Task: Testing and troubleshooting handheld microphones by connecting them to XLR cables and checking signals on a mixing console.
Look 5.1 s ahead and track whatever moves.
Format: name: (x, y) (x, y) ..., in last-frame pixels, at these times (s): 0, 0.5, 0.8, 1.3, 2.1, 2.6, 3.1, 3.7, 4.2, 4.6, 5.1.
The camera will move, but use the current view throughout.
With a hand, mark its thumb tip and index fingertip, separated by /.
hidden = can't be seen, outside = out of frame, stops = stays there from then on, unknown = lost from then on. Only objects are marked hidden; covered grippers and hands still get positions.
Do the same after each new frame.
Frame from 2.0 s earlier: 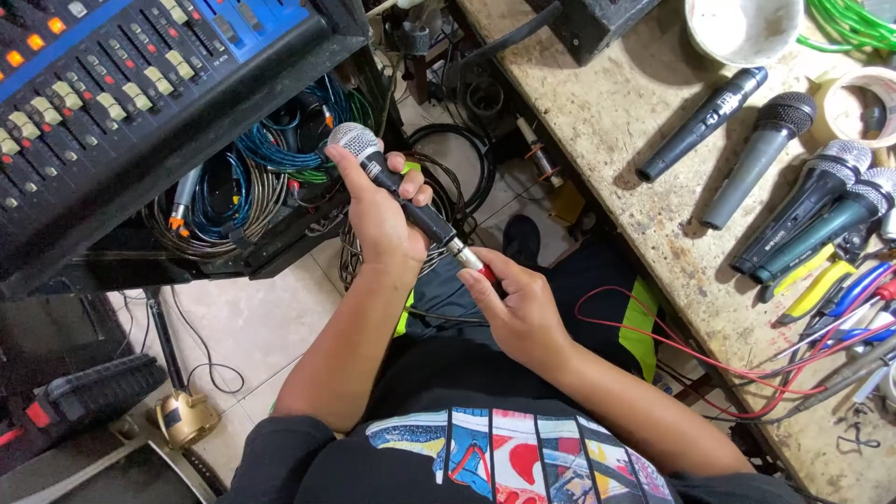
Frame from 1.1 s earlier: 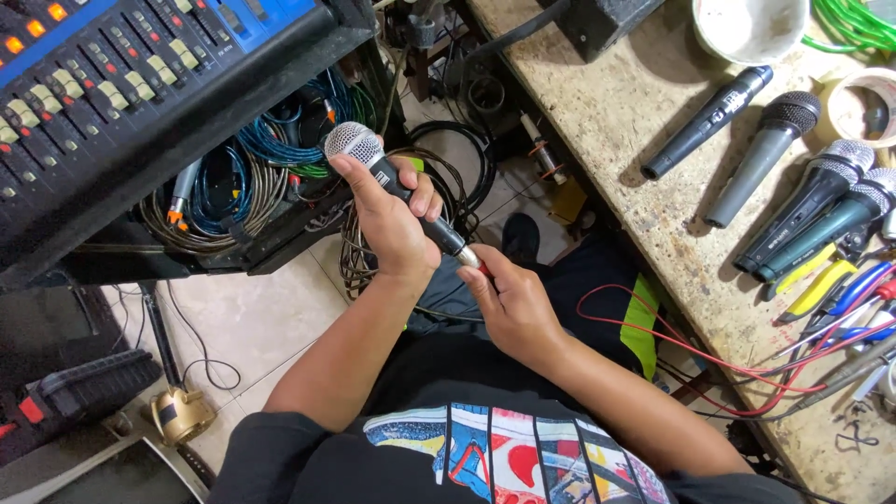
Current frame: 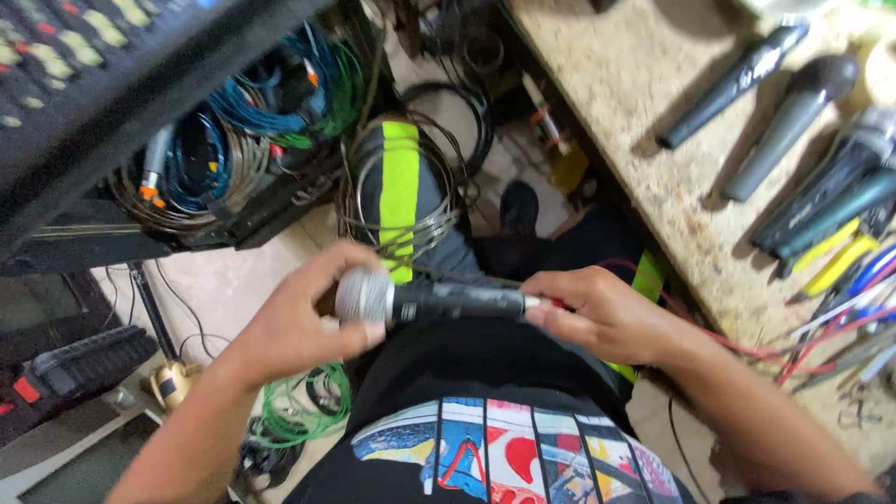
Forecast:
black microphone with silver grille and worn handle: (427, 300) (400, 359) (401, 343) (415, 345) (422, 345) (429, 354) (445, 354) (452, 353) (441, 279) (544, 409) (557, 441)
left hand: (377, 334)/(377, 268) (391, 383)/(391, 362) (388, 365)/(391, 340) (404, 369)/(413, 344) (411, 362)/(411, 333) (411, 375)/(420, 353) (438, 377)/(438, 359) (448, 380)/(446, 365) (430, 287)/(425, 235) (544, 437)/(562, 397) (505, 490)/(521, 491)
right hand: (531, 309)/(525, 315) (541, 336)/(535, 337) (523, 315)/(509, 328) (498, 337)/(491, 330) (507, 341)/(505, 338) (507, 366)/(504, 345) (514, 341)/(517, 333) (516, 341)/(520, 331) (495, 324)/(488, 313) (567, 388)/(529, 363) (603, 457)/(521, 449)

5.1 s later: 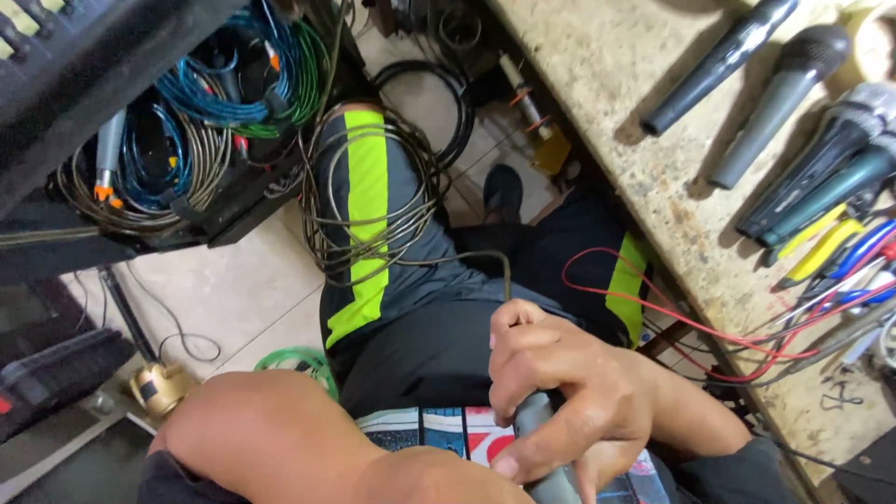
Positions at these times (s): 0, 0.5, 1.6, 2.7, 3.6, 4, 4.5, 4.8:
black microphone with silver grille and worn handle: (543, 455) (533, 442) (386, 150) (331, 166) (249, 144) (219, 138) (206, 161) (321, 155)
coiled brown XLR cable with red-collared plug: (374, 196) (374, 189) (325, 227) (376, 209) (361, 221) (370, 215) (342, 226) (291, 264)
left hand: (492, 501)/(509, 501) (467, 481)/(495, 414) (309, 82)/(353, 90) (231, 133)/(335, 138) (107, 129)/(171, 31) (87, 121)/(152, 25) (80, 141)/(91, 67) (397, 148)/(222, 96)
right hand: (592, 492)/(503, 478) (572, 474)/(490, 465) (464, 258)/(450, 276) (448, 257)/(435, 248) (462, 285)/(477, 198) (451, 280)/(436, 275) (444, 272)/(451, 229) (360, 273)/(389, 222)

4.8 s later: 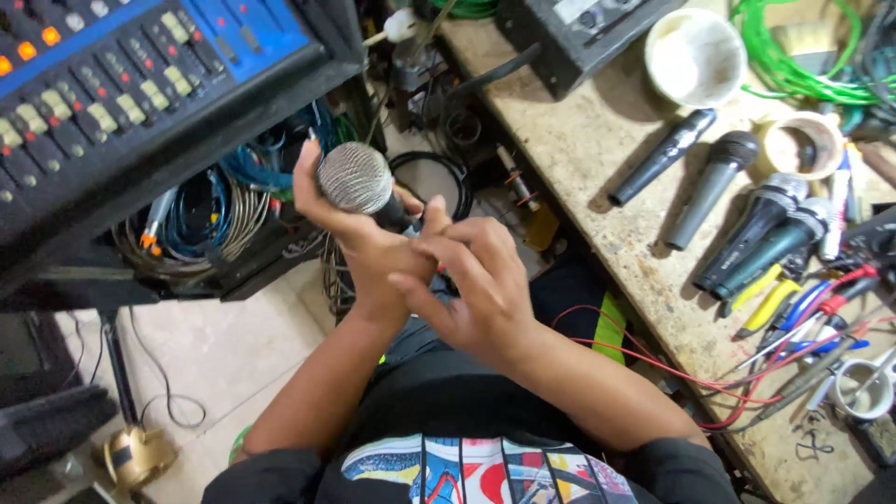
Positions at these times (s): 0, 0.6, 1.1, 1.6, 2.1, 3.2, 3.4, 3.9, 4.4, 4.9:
black microphone with silver grille and worn handle: (375, 196) (348, 208) (361, 214) (356, 215) (354, 218) (332, 210) (285, 219) (284, 216) (116, 224) (371, 236)
coiled brown XLR cable with red-collared plug: (343, 273) (339, 280) (316, 287) (316, 283) (314, 287) (382, 266) (388, 255) (373, 262) (376, 256) (410, 259)
left hand: (427, 196)/(321, 153) (399, 208)/(280, 189) (401, 211)/(295, 197) (399, 209)/(293, 198) (391, 208)/(295, 199) (261, 175)/(309, 143) (191, 184)/(248, 169) (183, 167)/(262, 164) outside/(39, 119) (359, 223)/(372, 174)
right hand: (396, 280)/(420, 244) (391, 264)/(425, 244) (402, 272)/(431, 264) (387, 274)/(414, 250) (392, 275)/(410, 246) (411, 282)/(408, 313) (412, 304)/(415, 321) (460, 283)/(439, 261) (458, 284)/(439, 274) (416, 364)/(412, 337)

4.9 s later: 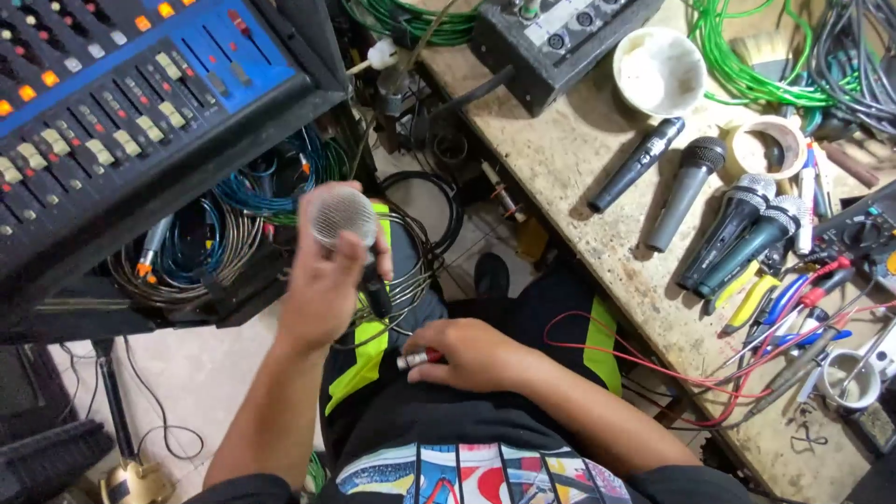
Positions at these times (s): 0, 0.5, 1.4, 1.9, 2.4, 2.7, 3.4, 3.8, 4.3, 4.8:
black microphone with silver grille and worn handle: (357, 249) (604, 155) (441, 181) (433, 213) (430, 234) (432, 237) (414, 225) (420, 232) (466, 255) (479, 281)
coiled brown XLR cable with red-collared plug: (399, 273) (370, 256) (422, 274) (361, 270) (357, 272) (353, 273) (354, 277) (350, 274) (365, 271) (365, 280)
left hand: (344, 237)/(356, 192) (639, 163)/(638, 125) (387, 116)/(419, 117) (373, 150)/(405, 156) (375, 179)/(406, 181) (371, 186)/(420, 191) (344, 174)/(384, 171) (363, 168)/(395, 166) (434, 226)/(464, 194) (471, 281)/(486, 237)
right hand: (409, 376)/(405, 349) (421, 378)/(421, 357) (505, 290)/(498, 269) (486, 290)/(493, 265) (478, 300)/(486, 277) (478, 299)/(485, 276) (474, 303)/(483, 278) (469, 305)/(474, 279) (488, 313)/(453, 297) (495, 316)/(477, 323)

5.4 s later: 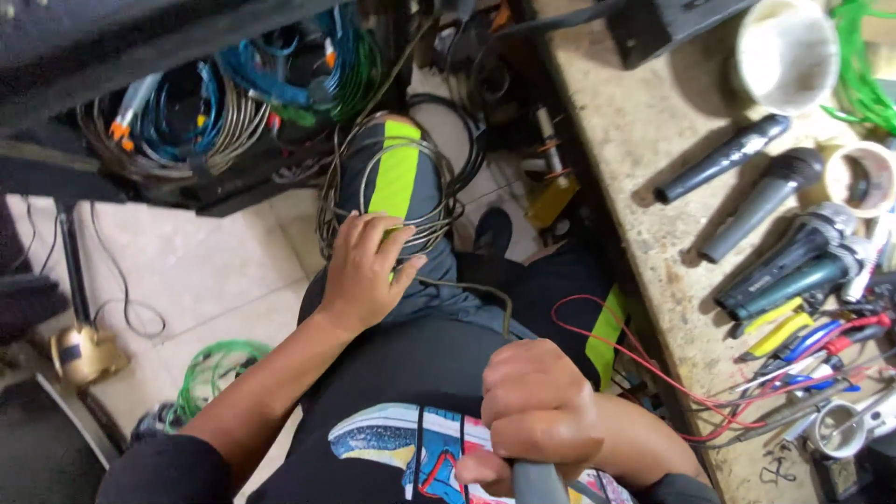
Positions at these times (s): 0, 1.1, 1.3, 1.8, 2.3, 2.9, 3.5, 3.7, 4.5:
black microphone with silver grille and worn handle: (539, 469) (555, 448) (558, 441) (561, 416) (566, 410) (548, 160) (590, 137) (628, 148) (589, 37)
coiled brown XLR cable with red-collared plug: (389, 196) (386, 180) (416, 180) (415, 188) (419, 184) (418, 193) (417, 196) (420, 203) (474, 217)
left hand: (422, 257)/(409, 231) (567, 356)/(560, 355) (533, 465)/(587, 459) (554, 462)/(600, 455) (561, 450)/(604, 447) (540, 159)/(582, 164) (576, 132)/(624, 134) (621, 137)/(668, 146) (675, 0)/outside
right hand: (458, 472)/(498, 441) (471, 405)/(490, 373) (502, 381)/(506, 346) (508, 318)/(514, 298) (512, 309)/(521, 291) (553, 283)/(514, 283) (568, 261)/(538, 273) (589, 271)/(560, 281) (569, 303)/(546, 315)

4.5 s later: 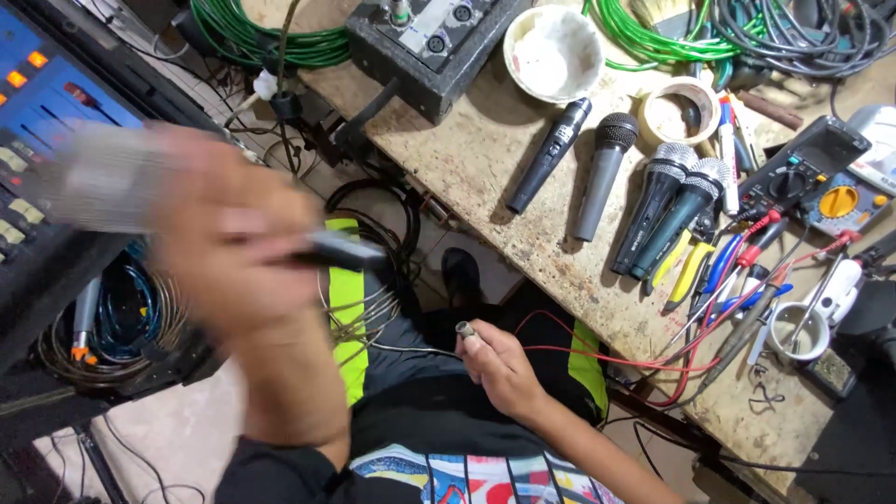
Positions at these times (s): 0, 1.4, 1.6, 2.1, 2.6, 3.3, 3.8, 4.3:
black microphone with silver grille and worn handle: (224, 217) (518, 82) (504, 78) (504, 94) stops
coiled brown XLR cable with red-collared plug: (357, 301) (327, 250) (364, 311) (351, 315) (358, 317) (364, 283) (382, 274) (385, 260)
white plastic bowl: (553, 53) (579, 18) (578, 29) (574, 22) stops
bundle of dark grey cable: (798, 31) (798, 31) (798, 31) (798, 31) (798, 31) (798, 31) (798, 31) outside
left hand: (267, 169)/(263, 168) (522, 90)/(523, 29) (529, 98)/(511, 53) (413, 22)/(385, 14) (416, 11)/(386, 8) (413, 18)/outside (412, 27)/(379, 16) (414, 32)/(382, 16)
right hand: (470, 336)/(461, 353) (495, 303)/(480, 274) (491, 301)/(476, 274) (489, 284)/(473, 259) (487, 200)/(493, 186) (515, 211)/(539, 176) outside outside

